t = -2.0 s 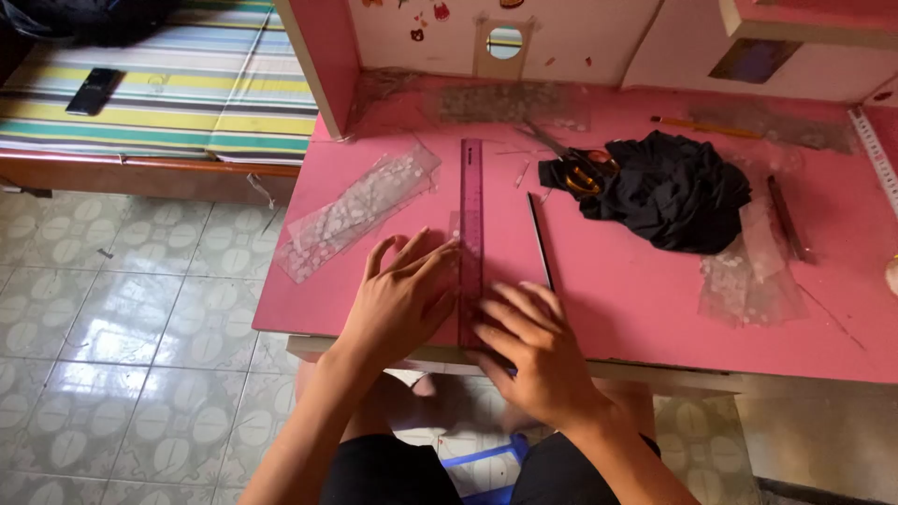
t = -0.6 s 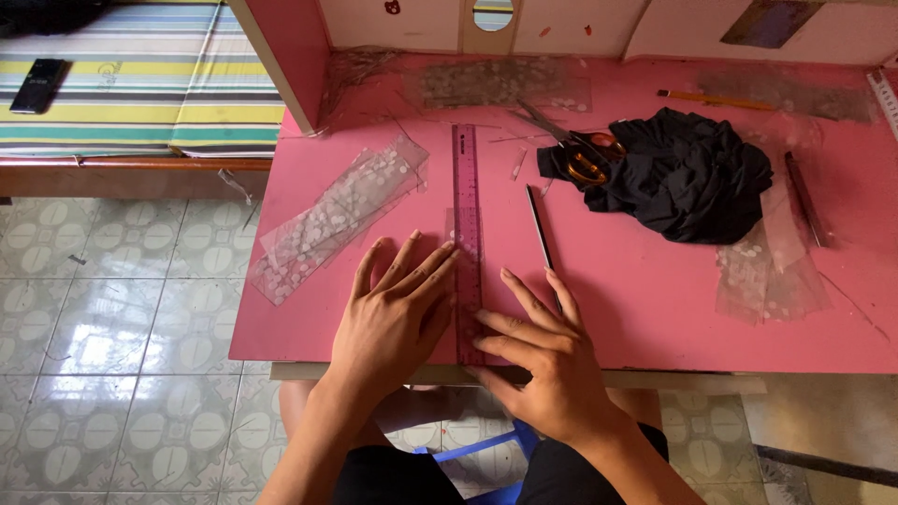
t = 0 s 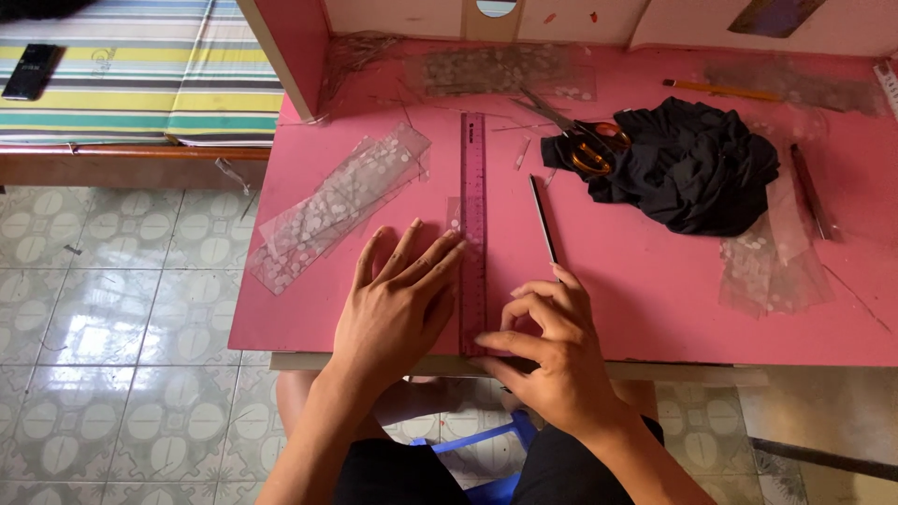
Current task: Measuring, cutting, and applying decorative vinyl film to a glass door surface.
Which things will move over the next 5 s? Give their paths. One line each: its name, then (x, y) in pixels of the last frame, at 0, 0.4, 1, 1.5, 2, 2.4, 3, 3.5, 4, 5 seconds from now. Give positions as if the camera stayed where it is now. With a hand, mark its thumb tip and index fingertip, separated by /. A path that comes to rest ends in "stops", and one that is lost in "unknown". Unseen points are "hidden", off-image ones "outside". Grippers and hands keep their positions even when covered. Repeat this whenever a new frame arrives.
right hand: (472, 356)/(475, 342) (469, 354)/(476, 346) (472, 356)/(480, 346) (470, 354)/(480, 346) (470, 354)/(480, 346) (472, 356)/(479, 348) (474, 353)/(477, 348) (471, 355)/(479, 347) (474, 353)/(477, 348) (550, 258)/(559, 238)

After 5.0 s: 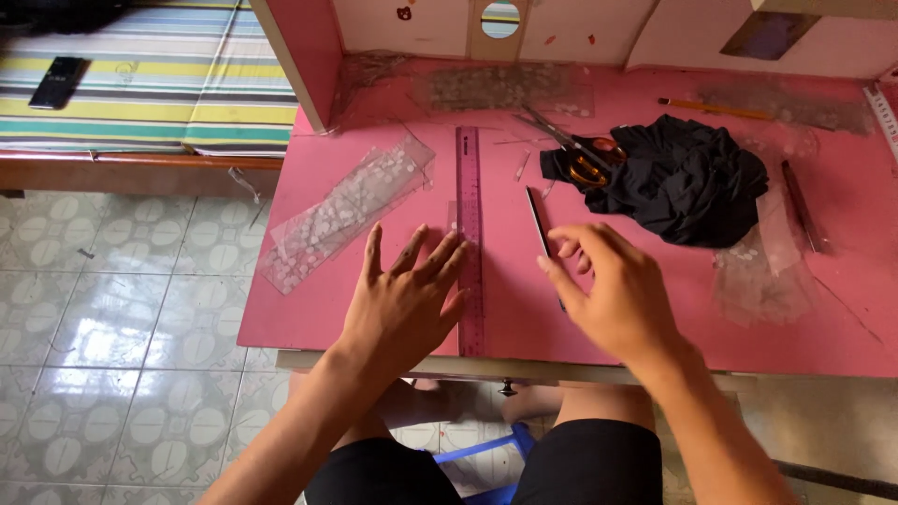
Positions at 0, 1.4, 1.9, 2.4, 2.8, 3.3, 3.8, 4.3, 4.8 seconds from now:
right hand: (545, 260)/(553, 241) (464, 344)/(478, 348) (467, 346)/(479, 348) (465, 345)/(479, 346) (471, 348)/(477, 345) (472, 346)/(479, 349) (466, 349)/(472, 342) (547, 263)/(562, 239) (569, 245)/(545, 237)

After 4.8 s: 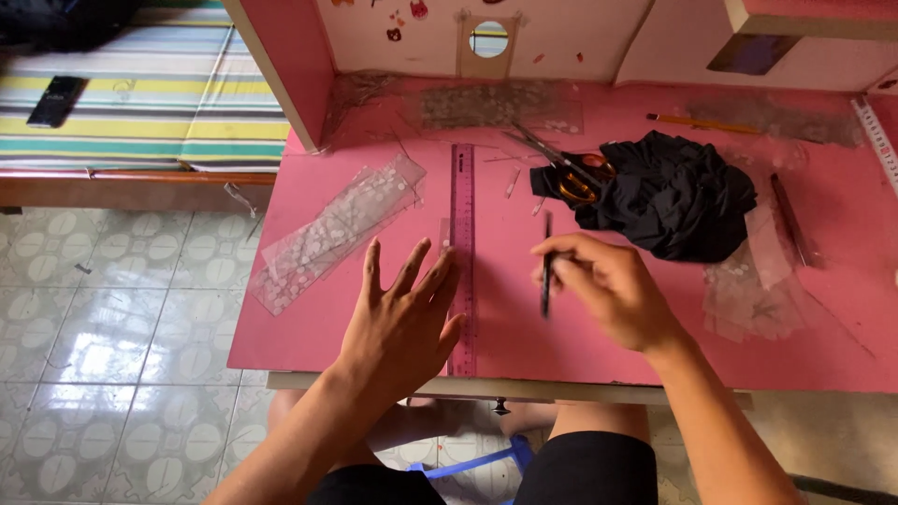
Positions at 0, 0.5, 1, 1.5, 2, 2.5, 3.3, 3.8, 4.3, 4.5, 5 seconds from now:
translucent purple ruler: (463, 258) (463, 258) (462, 258) (460, 258) (461, 257) (460, 256) (457, 252) (446, 247) (437, 246) (431, 248) (425, 243)
black pen: (546, 265) (546, 302) (543, 299) (540, 288) (538, 295) (528, 246) (524, 169) (584, 236) (573, 281) stops
small frosted floral vinyl film strip: (446, 237) (446, 239) (446, 239) (447, 238) (447, 238) (445, 236) (443, 233) (435, 232) (444, 280) (478, 294) (501, 267)
left hand: (462, 317)/(458, 267) (462, 319)/(456, 269) (465, 317)/(456, 268) (464, 318)/(457, 267) (465, 317)/(457, 267) (464, 317)/(461, 263) (462, 315)/(457, 254) (447, 308)/(447, 250) (431, 302)/(443, 266) (417, 296)/(437, 264) (501, 278)/(511, 291)
right hand: (558, 266)/(534, 258) (503, 316)/(500, 314) (480, 314)/(483, 327) (481, 304)/(481, 314) (477, 313)/(479, 324) (481, 274)/(483, 283) (478, 190)/(482, 205) (538, 215)/(533, 205) (450, 375)/(448, 314) (471, 399)/(474, 360) (546, 353)/(525, 339)

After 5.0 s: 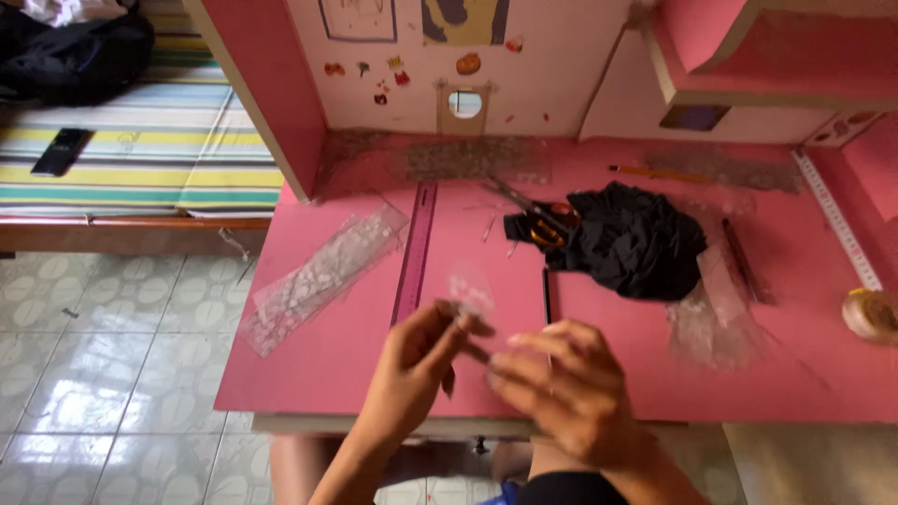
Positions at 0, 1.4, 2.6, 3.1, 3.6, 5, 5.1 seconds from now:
small frosted floral vinyl film strip: (469, 309) (450, 138) (430, 145) stops
orange-handled scissors: (537, 215) (572, 189) (476, 210) stops
left hand: (468, 319)/(478, 331) (460, 170)/(447, 151) (455, 175)/(425, 140) stops
right hand: (509, 390)/(490, 377) (573, 206)/(582, 170) (471, 233)/(464, 225) (470, 233)/(462, 230) (469, 233)/(461, 233) (470, 232)/(464, 243) (472, 232)/(466, 242)

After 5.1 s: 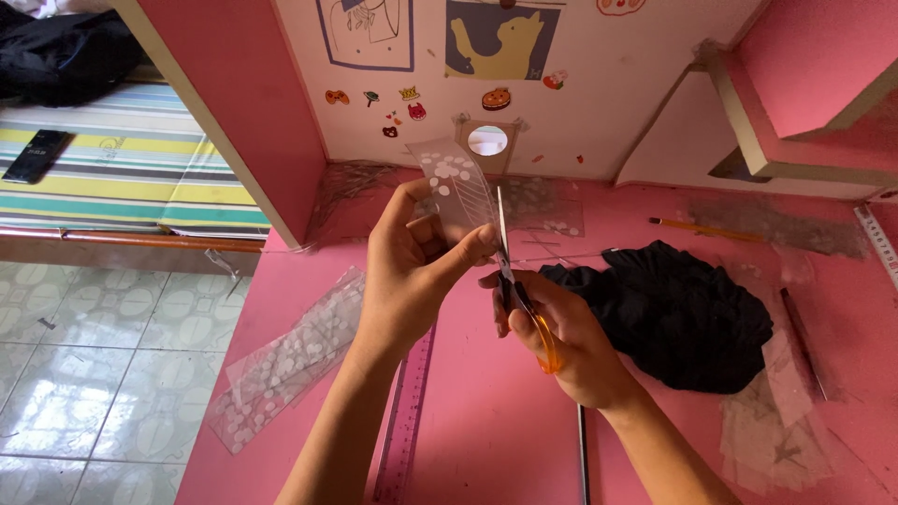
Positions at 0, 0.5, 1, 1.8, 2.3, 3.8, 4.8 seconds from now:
left hand: (496, 235)/(458, 189) (493, 234)/(455, 189) (489, 234)/(454, 189) (489, 235)/(451, 201) (489, 233)/(459, 198) (489, 232)/(458, 195) (471, 213)/(439, 247)
right hand: (509, 311)/(499, 317) (506, 313)/(495, 316) (503, 316)/(494, 315) (504, 316)/(487, 303) (522, 326)/(492, 307) (511, 326)/(494, 304) (503, 331)/(483, 316)

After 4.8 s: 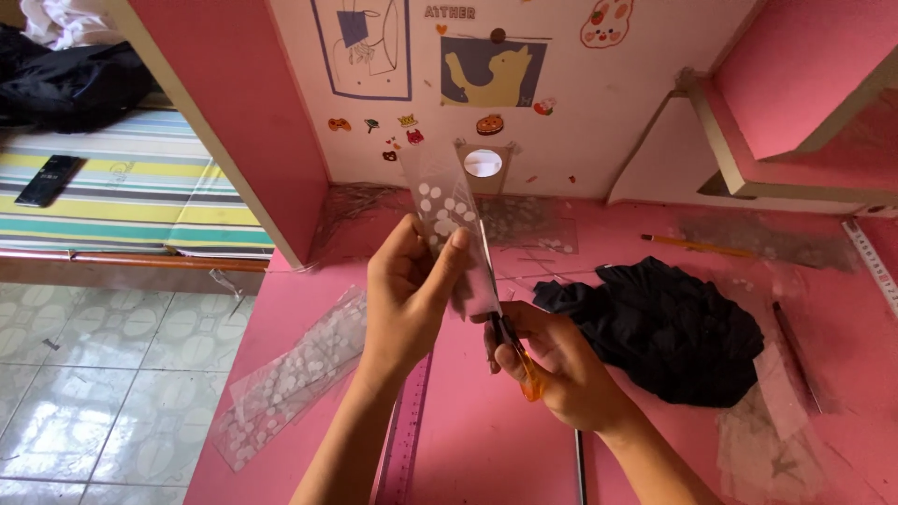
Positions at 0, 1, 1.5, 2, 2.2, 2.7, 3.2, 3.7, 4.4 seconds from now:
small frosted floral vinyl film strip: (450, 227) (469, 231) (469, 230) (469, 230) (469, 229) (468, 229) (469, 227) (469, 228) (479, 236)
orange-handled scissors: (502, 318) (516, 308) (512, 308) (512, 306) (511, 305) (511, 304) (509, 302) (510, 301) (518, 302)
left hand: (462, 238)/(433, 270) (484, 245)/(469, 271) (485, 246)/(458, 276) (485, 244)/(456, 276) (482, 244)/(458, 273) (483, 243)/(462, 271) (484, 243)/(463, 271) (486, 243)/(463, 272) (495, 249)/(462, 283)
right hand: (495, 348)/(477, 334) (506, 337)/(494, 332) (504, 338)/(492, 328) (502, 338)/(494, 335) (503, 339)/(494, 335) (512, 341)/(499, 340) (507, 340)/(502, 345) (504, 337)/(496, 333) (512, 335)/(502, 336)

